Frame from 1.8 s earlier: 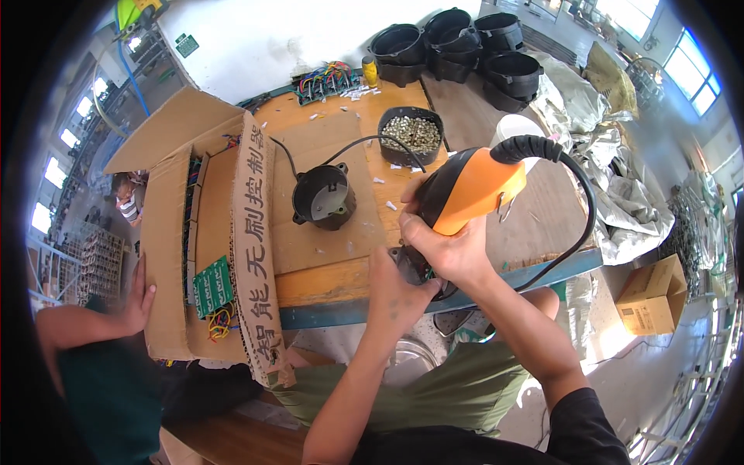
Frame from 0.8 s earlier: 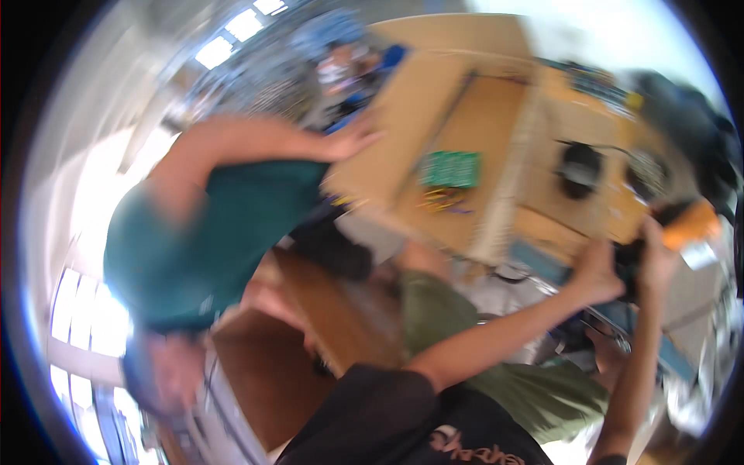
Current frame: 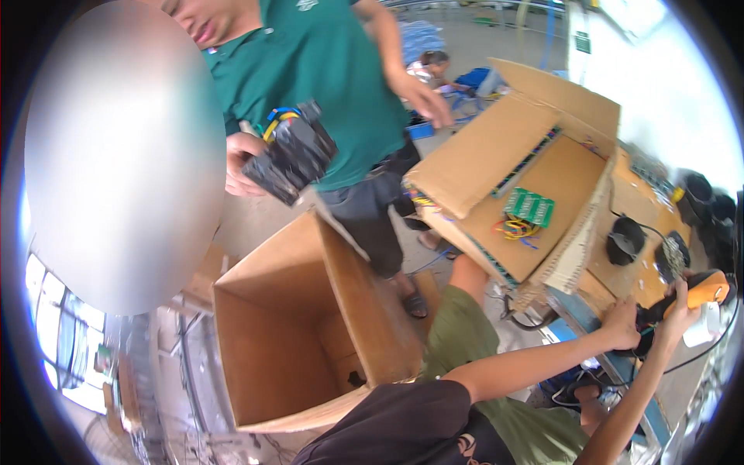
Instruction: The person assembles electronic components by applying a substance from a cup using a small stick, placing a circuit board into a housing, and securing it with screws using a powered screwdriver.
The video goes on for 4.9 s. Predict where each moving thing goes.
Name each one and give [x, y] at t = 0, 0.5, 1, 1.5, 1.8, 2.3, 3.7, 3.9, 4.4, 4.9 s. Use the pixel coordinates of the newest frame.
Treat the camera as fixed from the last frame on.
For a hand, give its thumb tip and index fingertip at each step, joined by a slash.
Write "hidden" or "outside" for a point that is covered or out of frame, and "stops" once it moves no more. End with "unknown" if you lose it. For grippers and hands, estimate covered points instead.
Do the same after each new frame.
orange and black electric screwdriver: [691, 294] [671, 410] [667, 406] [672, 392] [674, 387] [676, 384] [677, 351] [680, 349] [673, 353] [691, 341]
left hand: [631, 333]/[627, 306] [568, 359]/[572, 355] [575, 362]/[581, 371] [588, 363]/[592, 368] [592, 364]/[596, 367] [605, 363]/[610, 364] [623, 363]/[634, 303] stops
right hand: [677, 280]/[685, 271] [673, 405]/[686, 393] [660, 398]/[669, 395] [674, 397]/[680, 391] [676, 393]/[683, 387] [688, 395]/[697, 386] [647, 327]/[661, 318] [650, 327]/[664, 319] [646, 327]/[658, 317] [659, 320]/[674, 304]

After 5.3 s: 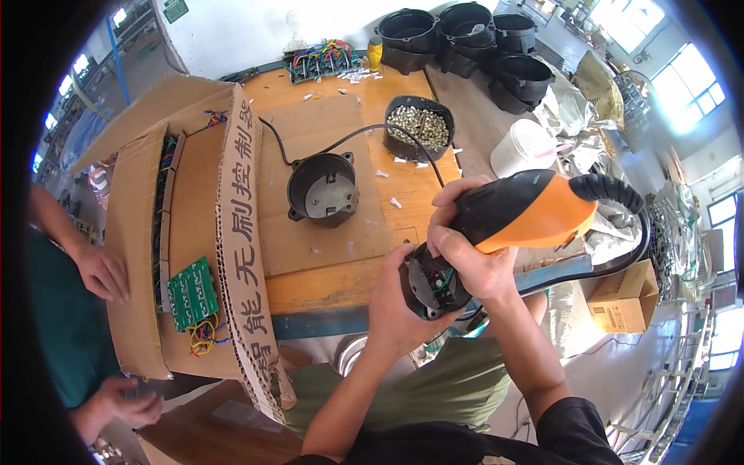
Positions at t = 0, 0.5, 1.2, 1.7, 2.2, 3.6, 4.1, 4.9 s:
orange and black electric screwdriver: [511, 216] [505, 213] [513, 241] [575, 275] [558, 207] [529, 228] stops
black housing with circuit board and colored wires: [435, 281] [435, 282] [446, 299] outside outside hidden hidden hidden
left hand: [458, 306]/[410, 248] [459, 306]/[411, 247] [466, 327]/[423, 254] outside outside [325, 428]/[311, 408] [349, 354]/[345, 346] [368, 333]/[359, 328]
right hand: [438, 234]/[445, 198] [431, 237]/[438, 202] [446, 280]/[452, 235] [612, 275]/[594, 246] [567, 200]/[554, 198] [501, 314]/[502, 319] [391, 361]/[394, 350] [384, 348]/[387, 339]

